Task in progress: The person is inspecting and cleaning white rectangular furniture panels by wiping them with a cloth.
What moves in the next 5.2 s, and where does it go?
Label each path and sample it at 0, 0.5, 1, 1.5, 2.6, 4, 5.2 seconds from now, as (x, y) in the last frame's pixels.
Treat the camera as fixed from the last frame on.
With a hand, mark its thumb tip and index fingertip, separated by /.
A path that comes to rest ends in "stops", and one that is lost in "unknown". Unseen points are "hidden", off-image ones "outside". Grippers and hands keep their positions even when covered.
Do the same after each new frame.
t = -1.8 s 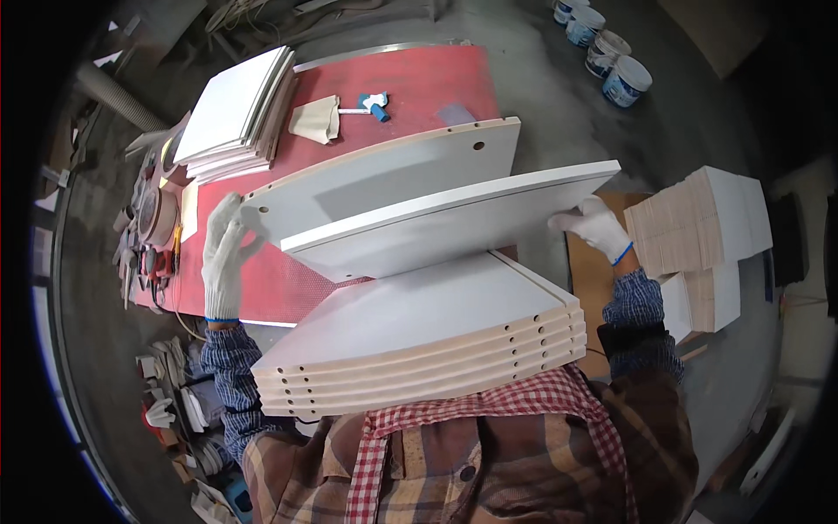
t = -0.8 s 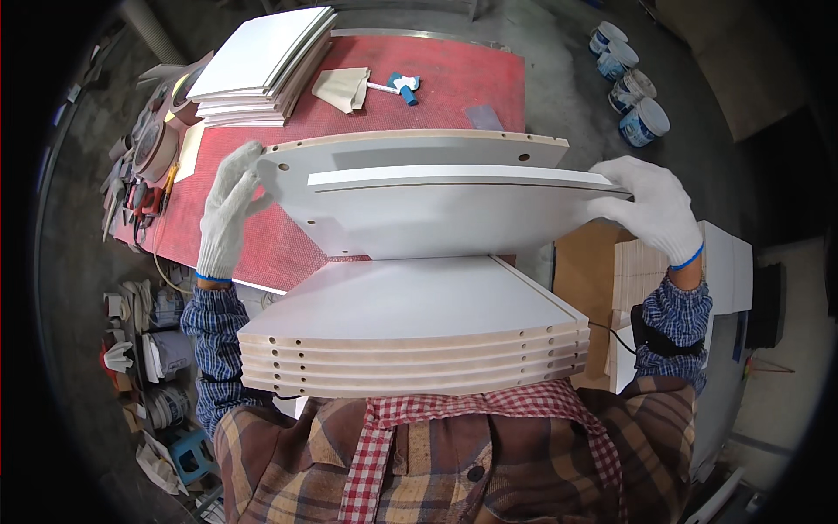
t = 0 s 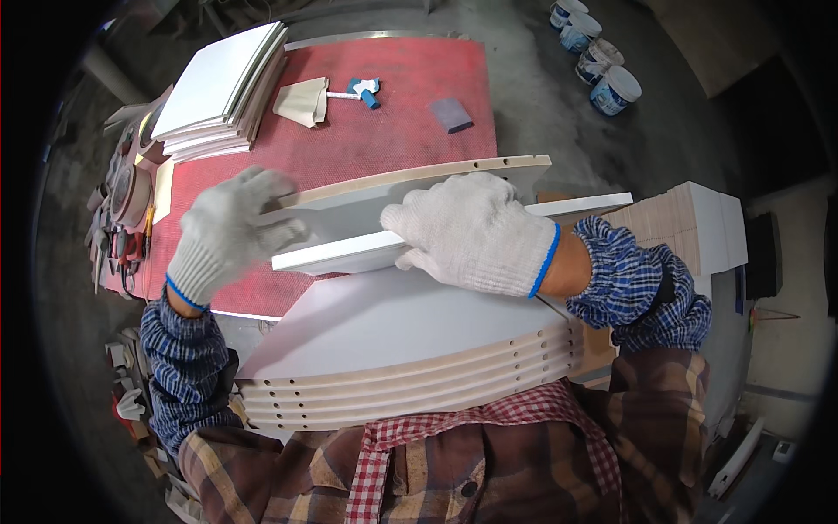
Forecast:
white drilled furniture panel: (360, 216) (305, 182) (271, 153) (294, 153) (287, 176) (293, 172) (243, 151)
white drilled furniture panel: (386, 252) (433, 193) (434, 165) (453, 173) (494, 203) (422, 249) (426, 248)
left hand: (297, 224)/(285, 189) (267, 183)/(247, 174) (215, 172)/(198, 177) (219, 192)/(217, 153) (221, 199)/(219, 156) (226, 189)/(222, 154) (190, 127)/(185, 123)
right hand: (412, 259)/(424, 228) (498, 206)/(512, 183) (541, 162)/(543, 144) (564, 172)/(564, 157) (553, 186)/(564, 173) (519, 219)/(525, 248) (496, 171)/(524, 170)

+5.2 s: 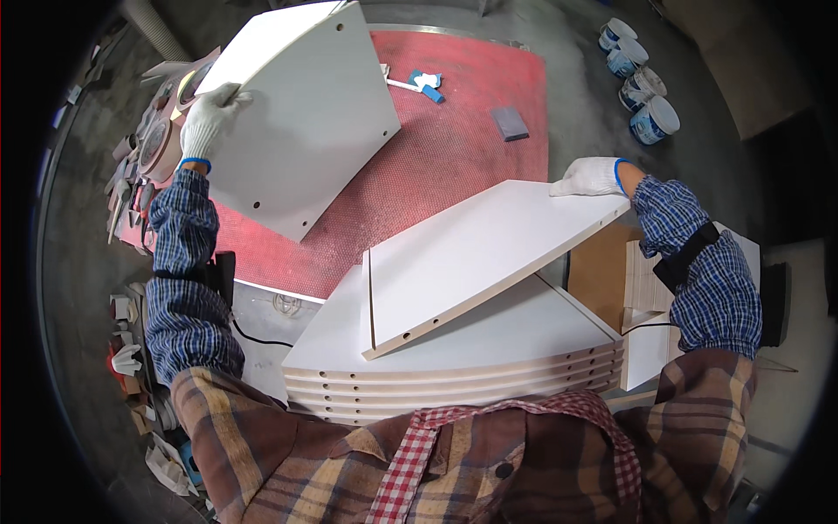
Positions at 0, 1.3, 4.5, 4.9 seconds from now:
white drilled furniture panel: (299, 128) (317, 128) stops
white drilled furniture panel: (471, 255) (486, 264) (469, 127) (459, 147)
left hand: (248, 94)/(240, 89) (338, 160)/(327, 162) (347, 90)/(343, 90) (354, 56)/(366, 87)
right hand: (551, 194)/(574, 196) (564, 196)/(589, 202) (567, 170)/(568, 164) (530, 205)/(516, 165)

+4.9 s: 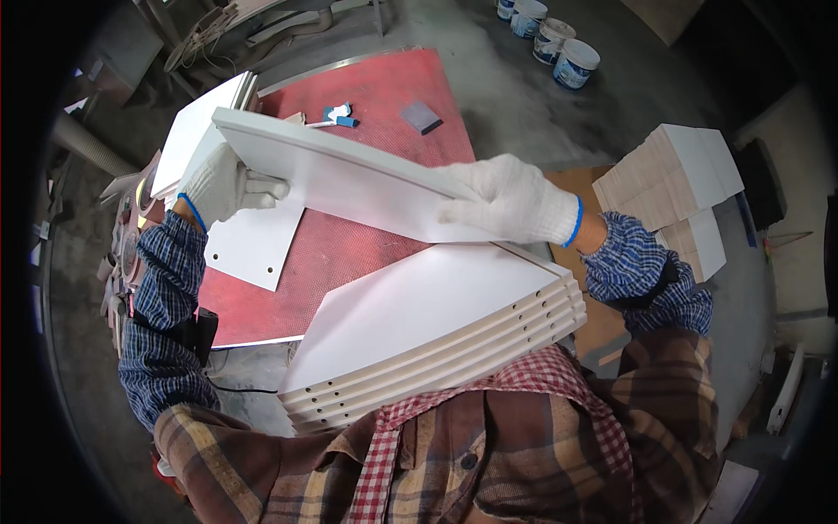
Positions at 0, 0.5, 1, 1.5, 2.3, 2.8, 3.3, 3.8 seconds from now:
white drilled furniture panel: (367, 186) (319, 150) (359, 173) (410, 221) (421, 270) (401, 258) (373, 174) (340, 150)
left hand: (250, 139)/(273, 160) (271, 59)/(289, 29) (349, 119)/(389, 78) (368, 279)/(377, 220) (318, 286)/(318, 298) (309, 256)/(317, 270) (266, 123)/(274, 142) (253, 69)/(255, 75)
right hand: (440, 219)/(420, 183) (432, 248)/(406, 189) (465, 111)/(479, 25) (478, 115)/(475, 140) (478, 172)/(481, 189) (484, 185)/(478, 199) (502, 169)/(488, 173) (461, 181)/(444, 184)

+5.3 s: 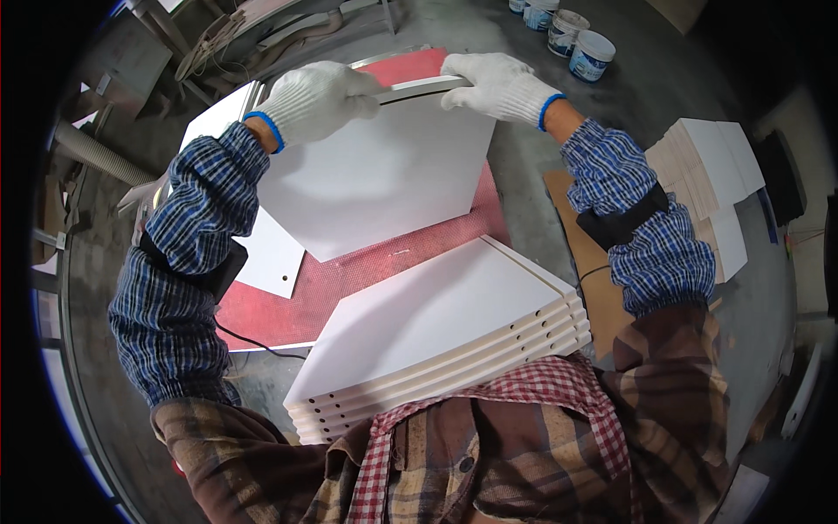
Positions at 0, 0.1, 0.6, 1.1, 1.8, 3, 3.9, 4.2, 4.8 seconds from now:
white drilled furniture panel: (380, 170) (381, 166) (412, 131) (451, 124) (436, 243) (397, 220) (408, 214) (414, 284) (417, 308)
left hand: (368, 102)/(371, 95) (375, 98)/(376, 94) (340, 61)/(326, 46) (384, 122)/(370, 107) (393, 262)/(375, 245) (271, 243)/(272, 213) (261, 216)/(262, 204) (301, 289)/(309, 290) (321, 332)/(324, 331)
right hand: (449, 103)/(451, 82) (455, 101)/(460, 83) (514, 106)/(525, 95) (578, 144)/(584, 139) (505, 234)/(498, 226) (491, 221)/(496, 216) (521, 162)/(509, 151) (519, 227)/(507, 232) (515, 251)/(504, 254)

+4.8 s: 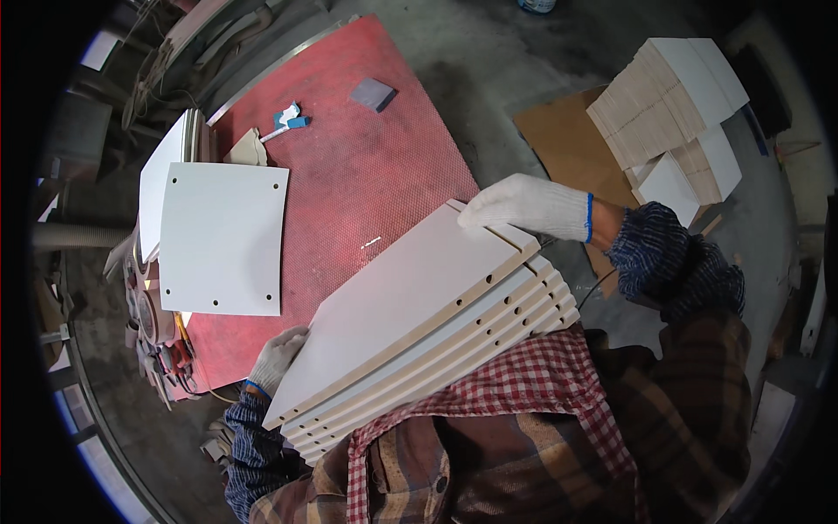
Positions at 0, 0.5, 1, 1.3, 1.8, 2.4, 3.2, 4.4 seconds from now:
white drilled furniture panel: (223, 238) (223, 238) (223, 238) (223, 238) (262, 206) (234, 242) (268, 252) (386, 282)
stack of white drilled panels: (439, 356) (439, 356) (403, 346) (403, 339) (426, 335) stops
left hand: (307, 343)/(311, 339) (303, 334)/(310, 337) (326, 336)/(325, 321) (299, 309)/(306, 299) (210, 260)/(217, 257) (229, 332)/(216, 321) (278, 338)/(273, 328) (304, 341)/(306, 336)
right hand: (475, 222)/(465, 225) (501, 176)/(508, 186) (458, 205)/(456, 221) (473, 182)/(464, 224) (489, 162)/(480, 179) (460, 142)/(456, 152) (281, 120)/(267, 122) (518, 223)/(500, 205)

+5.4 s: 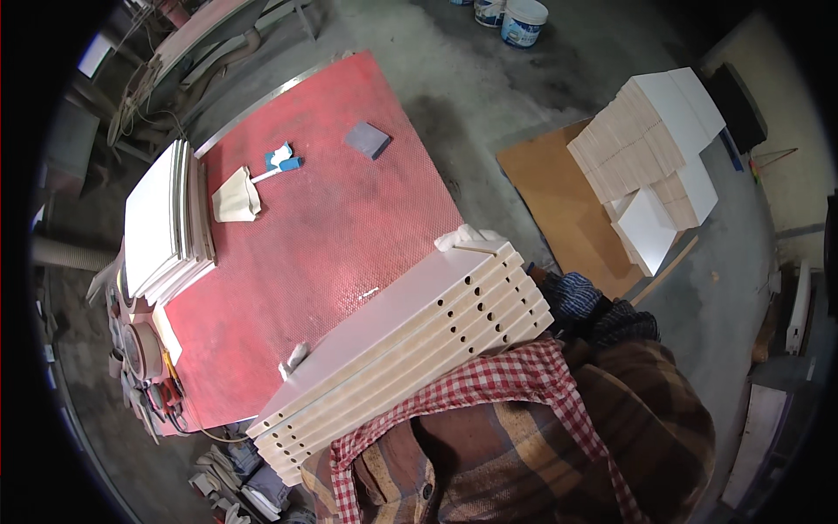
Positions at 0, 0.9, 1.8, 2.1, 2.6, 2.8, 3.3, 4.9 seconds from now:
white drilled furniture panel: (380, 318) (367, 320) (357, 295) (326, 242) (375, 273) (393, 306) (352, 269) (396, 317)
white drilled furniture panel: (393, 343) (381, 339) (365, 306) (336, 255) (389, 290) (409, 329) (370, 289) (408, 357)
stack of white drilled panels: (412, 367) (398, 363) (383, 332) (359, 285) (415, 324) (440, 375) (400, 326) (423, 383)
left hand: (282, 355)/(278, 355) (279, 321)/(269, 316) (295, 339)/(288, 331) (308, 367)/(305, 366) (330, 373)/(312, 368) (288, 405)/(274, 406) (280, 389)/(288, 359) (314, 366)/(302, 358)
right hand: (461, 235)/(444, 246) (454, 255)/(435, 237) (459, 248)/(448, 231) (455, 241)/(448, 222) (516, 258)/(512, 240) (496, 241)/(493, 222) (484, 246)/(480, 224) (462, 239)/(453, 234)

